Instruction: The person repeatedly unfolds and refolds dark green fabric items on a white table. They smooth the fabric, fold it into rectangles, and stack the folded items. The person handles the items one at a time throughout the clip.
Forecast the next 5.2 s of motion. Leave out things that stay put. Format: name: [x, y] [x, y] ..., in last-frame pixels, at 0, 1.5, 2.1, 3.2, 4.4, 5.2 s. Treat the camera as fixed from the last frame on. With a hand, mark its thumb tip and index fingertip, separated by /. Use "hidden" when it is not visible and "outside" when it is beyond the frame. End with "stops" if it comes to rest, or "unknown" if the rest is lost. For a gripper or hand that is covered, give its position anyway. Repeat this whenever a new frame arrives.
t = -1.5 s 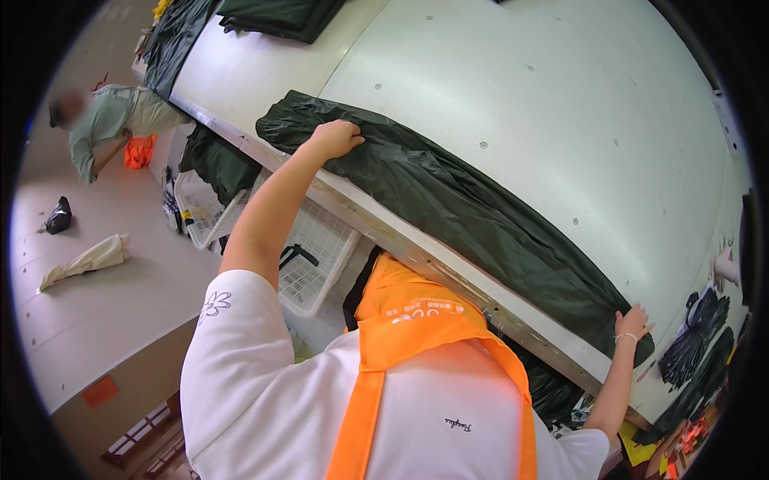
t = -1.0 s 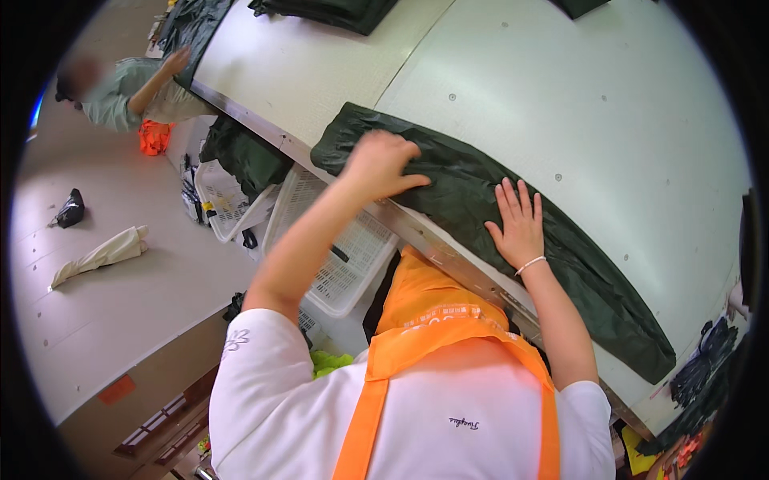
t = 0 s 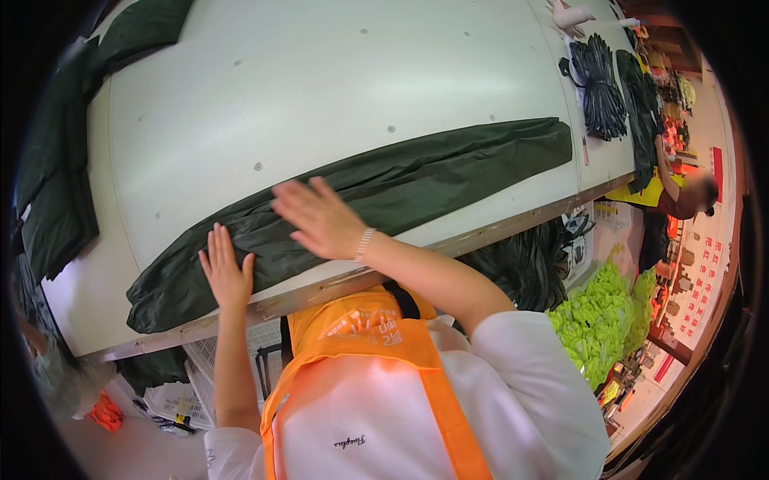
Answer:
dark green rain pants: [348, 202] [347, 177] [209, 218] [269, 205] [268, 193] [307, 192]
left hand: [249, 254]/[222, 227] [380, 149]/[373, 126] [126, 263]/[135, 253] [214, 231]/[182, 206] [276, 238]/[293, 220] [352, 255]/[344, 265]
right hand: [297, 237]/[277, 203] [611, 52]/[607, 50] [247, 312]/[220, 294] [393, 149]/[391, 117] [264, 99]/[264, 127] [367, 145]/[373, 128]

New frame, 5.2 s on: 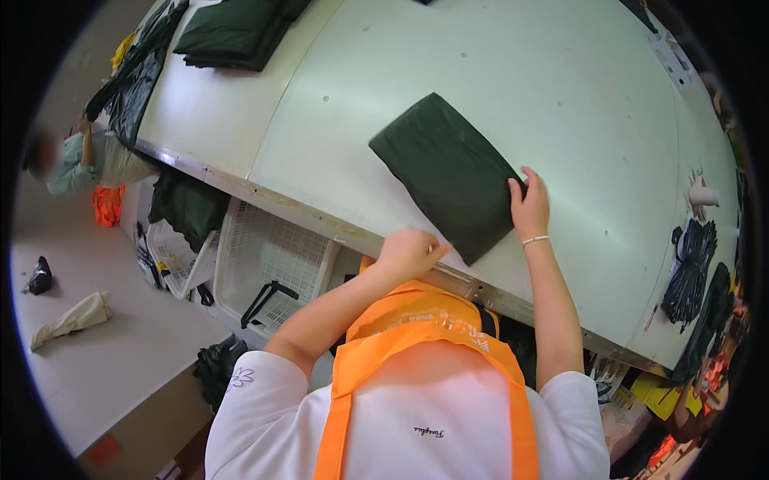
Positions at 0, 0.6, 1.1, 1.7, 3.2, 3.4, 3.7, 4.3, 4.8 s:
dark green rain pants: [451, 174] [479, 158] outside outside outside stops
left hand: [444, 246]/[430, 250] [432, 136]/[411, 139] outside outside [308, 21]/[314, 6] [288, 51]/[296, 33] [285, 62]/[301, 44] [515, 311]/[538, 291] [519, 314]/[540, 294]
right hand: [513, 179]/[524, 171] [533, 194]/[547, 190] [513, 3]/[513, 7] outside [503, 105]/[500, 112] [496, 147]/[492, 150] [500, 243]/[493, 237] [536, 391]/[536, 391] [573, 415]/[571, 413]

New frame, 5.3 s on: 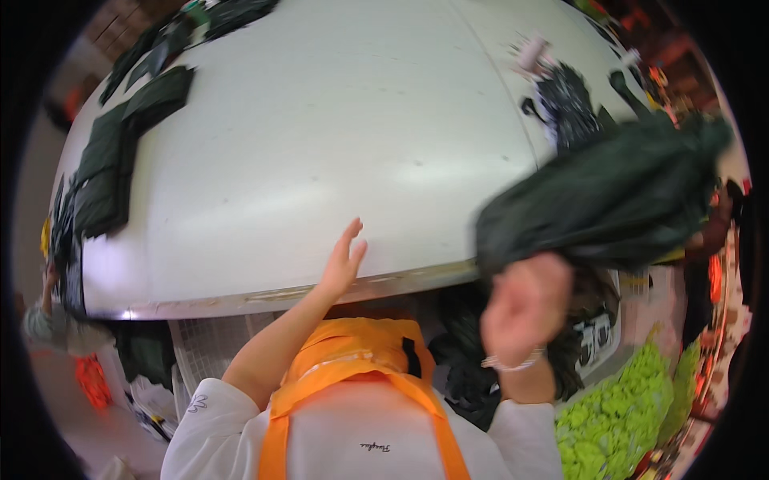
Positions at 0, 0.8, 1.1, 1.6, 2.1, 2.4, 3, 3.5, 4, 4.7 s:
dark green rain pants: [595, 198] [241, 216] [244, 227] [245, 221] [245, 202] [250, 193] [213, 111] [212, 226] [217, 240] [260, 226]
left hand: [365, 244]/[357, 220] [183, 244]/[187, 250] [183, 290]/[188, 291] [176, 226]/[171, 219] [167, 258]/[154, 256] [176, 192]/[158, 169] [130, 161]/[127, 152] [174, 250]/[157, 244] [188, 272]/[173, 264] [226, 211]/[209, 195]
right hand: [496, 272]/[507, 262] [324, 180]/[337, 188] [317, 187]/[331, 155] [384, 312]/[394, 314] [396, 134]/[407, 123] [393, 175]/[382, 117] [451, 90]/[454, 74] [291, 163]/[293, 163] [216, 177]/[213, 162] [420, 262]/[435, 274]

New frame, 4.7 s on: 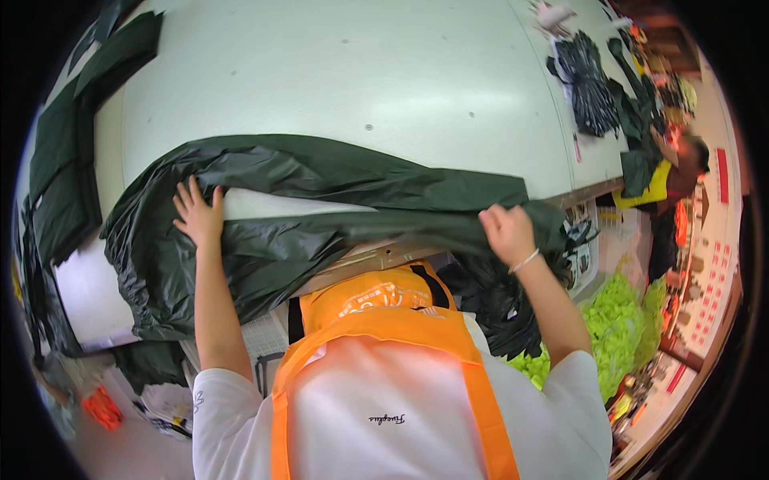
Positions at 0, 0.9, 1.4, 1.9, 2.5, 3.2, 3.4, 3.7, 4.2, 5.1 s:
dark green rain pants: [270, 198] [257, 154] [252, 187] [263, 203] [263, 203] [256, 212] [257, 219] [297, 187] [324, 172] [419, 136]
left hand: [218, 189]/[190, 177] [219, 203]/[185, 179] [226, 237]/[206, 188] [238, 236]/[240, 204] [247, 250]/[247, 215] [186, 322]/[199, 323] [184, 336]/[190, 334] [167, 337]/[173, 322] [168, 347]/[175, 329] [81, 253]/[90, 239]
right hand: [480, 215]/[492, 224] [598, 72]/[596, 75] [594, 90]/[590, 95] [289, 90]/[289, 80] [277, 140]/[260, 119] [479, 262]/[480, 246] [488, 240]/[488, 234] [538, 149]/[541, 140] [535, 184]/[543, 184] [609, 69]/[610, 72]

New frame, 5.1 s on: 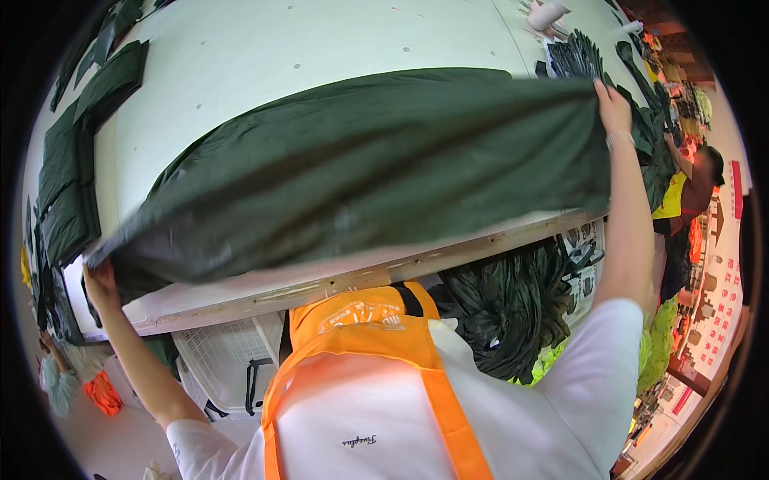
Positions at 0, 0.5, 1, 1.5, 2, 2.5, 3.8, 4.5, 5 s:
dark green rain pants: [361, 174] [341, 162] [350, 151] [307, 154] [305, 180] [308, 211] [328, 215] stops
left hand: [84, 265]/[92, 253] [215, 251]/[193, 234] [198, 261]/[185, 243] [165, 242]/[151, 227] [150, 289]/[127, 292] [130, 237]/[137, 237] [171, 210]/[157, 183] [200, 241]/[183, 209] [180, 247]/[164, 218]
right hand: [595, 80]/[599, 84] [512, 123]/[517, 129] [562, 109]/[560, 114] [537, 153]/[533, 141] [492, 106]/[503, 93] [217, 154]/[229, 153] [193, 145]/[196, 135] [300, 156]/[305, 124] [502, 101]/[510, 84]

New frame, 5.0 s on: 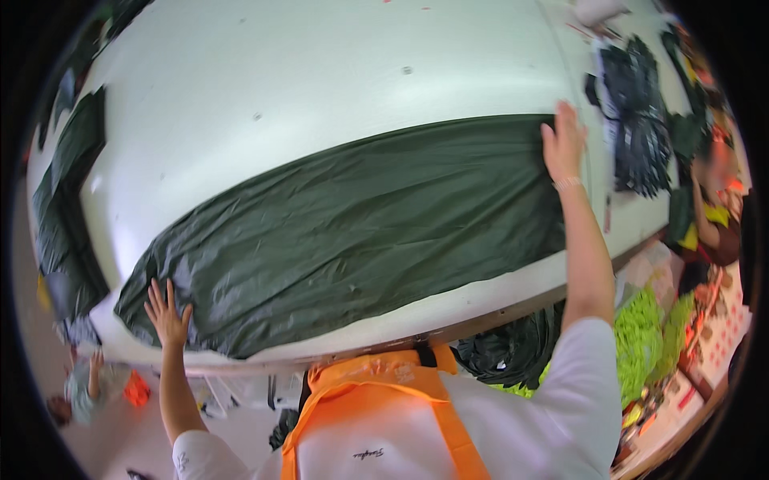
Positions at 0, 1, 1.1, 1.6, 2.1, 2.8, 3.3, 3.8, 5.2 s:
dark green rain pants: [348, 234] [328, 257] [329, 252] [322, 245] [292, 270] [340, 250] [340, 250] [340, 250] [246, 245]
left hand: [186, 305]/[164, 280] [196, 342]/[199, 334] [194, 335]/[196, 330] [210, 310]/[209, 308] [171, 363]/[157, 350] [239, 322]/[207, 301] [214, 307]/[183, 286] [331, 289]/[315, 253] [137, 336]/[142, 330]
right hand: [544, 126]/[556, 103] [541, 229]/[534, 225] [539, 222]/[534, 217] [268, 317]/[245, 307] [244, 314]/[218, 291] [235, 321]/[215, 300] [556, 202]/[577, 188] [479, 269]/[489, 252] [251, 287]/[243, 268]

